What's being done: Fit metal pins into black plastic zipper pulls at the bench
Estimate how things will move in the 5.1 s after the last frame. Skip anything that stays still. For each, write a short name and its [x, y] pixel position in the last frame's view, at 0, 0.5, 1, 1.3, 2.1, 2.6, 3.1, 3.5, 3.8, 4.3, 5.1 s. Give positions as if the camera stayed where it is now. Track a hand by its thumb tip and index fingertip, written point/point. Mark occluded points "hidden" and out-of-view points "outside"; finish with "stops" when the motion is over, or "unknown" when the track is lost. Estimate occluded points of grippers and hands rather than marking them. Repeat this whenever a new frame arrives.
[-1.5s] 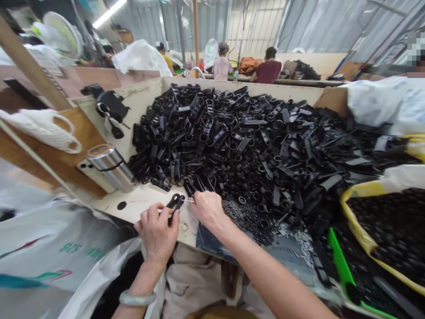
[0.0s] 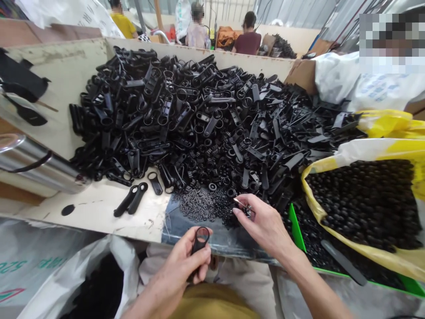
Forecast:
black plastic zipper pull: [198, 249] [204, 241] [209, 245] [210, 249] [214, 280] [201, 253] [195, 269] [193, 281] [198, 267] [203, 240] [192, 239]
thin metal pin tool: [239, 203] hidden hidden hidden [248, 312] [228, 245] [221, 244] [222, 258] hidden hidden hidden
left hand: [214, 244]/[211, 235] [221, 234]/[213, 230] [220, 249]/[221, 236] [221, 254]/[223, 243] [223, 291]/[225, 284] [204, 258]/[207, 241] [212, 270]/[213, 257] [210, 279]/[215, 266] [209, 269]/[210, 261] [195, 238]/[205, 235] [209, 233]/[202, 251]
right hand: [237, 210]/[233, 201] [219, 241]/[210, 227] [224, 237]/[216, 232] [223, 242]/[217, 239] [229, 279]/[217, 283] [207, 241]/[202, 236] [203, 248]/[197, 250] [206, 266]/[196, 252] [216, 266]/[208, 243] [237, 229]/[233, 234] [215, 234]/[211, 240]

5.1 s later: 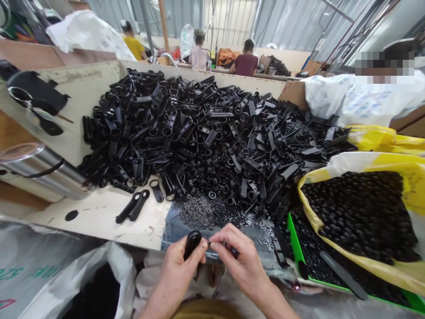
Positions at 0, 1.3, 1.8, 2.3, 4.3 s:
black plastic zipper pull: [191, 246] [210, 267] [205, 262] [203, 258] [203, 246]
left hand: [208, 241]/[201, 259] [223, 266]/[220, 260] [217, 277]/[219, 257] [208, 266]/[206, 253] [215, 237]/[212, 234]
right hand: [214, 240]/[210, 247] [229, 253]/[228, 255] [216, 258]/[212, 257] [216, 262]/[207, 262] [263, 194]/[269, 195]

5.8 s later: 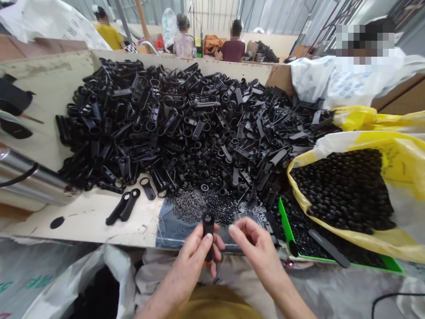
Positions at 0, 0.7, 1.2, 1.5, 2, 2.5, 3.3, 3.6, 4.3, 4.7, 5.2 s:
black plastic zipper pull: [209, 236] [208, 246] [166, 231] [124, 214] [127, 205] [127, 212] stops
black plastic zipper pull: [148, 189] [148, 189] [148, 189] [148, 189] [154, 187] [148, 199] [135, 221] [189, 233] [199, 247] [197, 259] [195, 256]
thin metal pin tool: hidden hidden hidden [162, 202] [168, 215] [175, 230] [210, 178] [211, 193] [216, 248] hidden hidden
left hand: [215, 233]/[220, 227] [205, 256]/[212, 257] [160, 240]/[166, 232] [122, 223]/[122, 211] [132, 215]/[135, 203] unknown
right hand: [222, 230]/[227, 239] [206, 244]/[208, 249] [196, 233]/[194, 225] [161, 206]/[159, 207] [160, 195]/[159, 200] [178, 230]/[177, 227] [205, 189]/[205, 184] [199, 231]/[194, 219] [210, 246]/[204, 236] [208, 261]/[202, 251] [198, 257]/[193, 245]

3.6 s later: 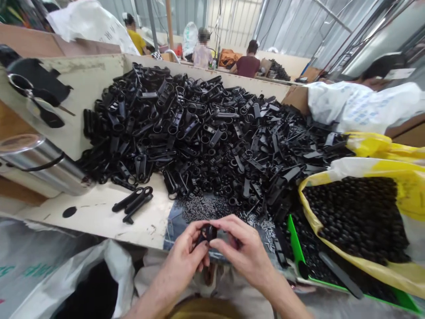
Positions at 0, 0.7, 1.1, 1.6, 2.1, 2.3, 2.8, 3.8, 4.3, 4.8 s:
black plastic zipper pull: [202, 239] [209, 255] [208, 267] [204, 264] [207, 270] [204, 270] [200, 279] [198, 229] hidden hidden
thin metal pin tool: [225, 201] [230, 258] hidden hidden hidden hidden hidden [206, 225] hidden hidden
left hand: [214, 239]/[211, 224] [217, 262]/[222, 251] [219, 266]/[221, 270] [202, 270]/[206, 251] [222, 278]/[219, 261] [219, 271]/[210, 252] [217, 275]/[217, 266] [198, 232]/[200, 234] [203, 234]/[206, 232] [198, 235]/[204, 237]
right hand: [215, 238]/[209, 225] [223, 256]/[218, 244] [220, 271]/[215, 259] [210, 265]/[204, 251] [214, 246]/[209, 248] [213, 250]/[207, 247] [214, 263]/[206, 252] [216, 230]/[213, 238] unknown

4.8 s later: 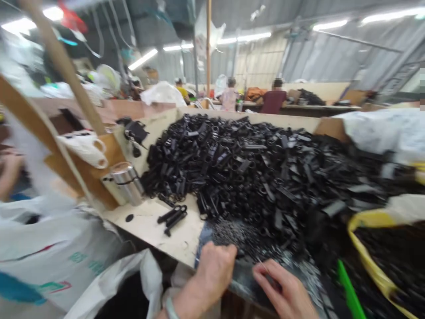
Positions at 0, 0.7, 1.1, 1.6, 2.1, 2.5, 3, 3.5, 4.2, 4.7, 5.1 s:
black plastic zipper pull: hidden [227, 257] [230, 265] [234, 276] [238, 289] [243, 285] [242, 279] [242, 282] [241, 282] [238, 279] [238, 279]
thin metal pin tool: hidden [263, 255] hidden hidden hidden hidden [255, 292] hidden hidden [251, 289] [248, 285]
left hand: [227, 259]/[234, 263] [242, 257]/[237, 263] unknown

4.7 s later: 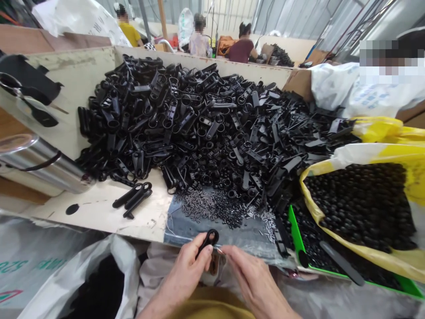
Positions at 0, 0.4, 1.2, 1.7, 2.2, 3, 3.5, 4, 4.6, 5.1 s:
black plastic zipper pull: [207, 243] [207, 242] [206, 242] [206, 242] [198, 240] [199, 233] [202, 230] [209, 228] [224, 258] [197, 243]
thin metal pin tool: [218, 250] [215, 246] [216, 248] [255, 254] [297, 259] [230, 249] hidden hidden hidden hidden
flat black plastic cover strip: hidden hidden [281, 242] [281, 242] [287, 247] [213, 236] [211, 238] [211, 233] [223, 264] [194, 246]
left hand: [212, 244]/[215, 247] [212, 244]/[216, 245] [212, 243]/[214, 237] [210, 245]/[211, 234] [213, 235]/[210, 232] [219, 233]/[207, 221] [208, 231]/[208, 214] [218, 227]/[220, 221] [236, 271]/[239, 260] [197, 252]/[206, 260]
right hand: [231, 258]/[218, 258] [225, 254]/[212, 250] [223, 255]/[212, 257] [220, 255]/[215, 250] [291, 260]/[290, 257] [223, 252]/[218, 245] [226, 253]/[220, 241] [224, 256]/[217, 244] [223, 262]/[215, 250] [195, 240]/[199, 247]

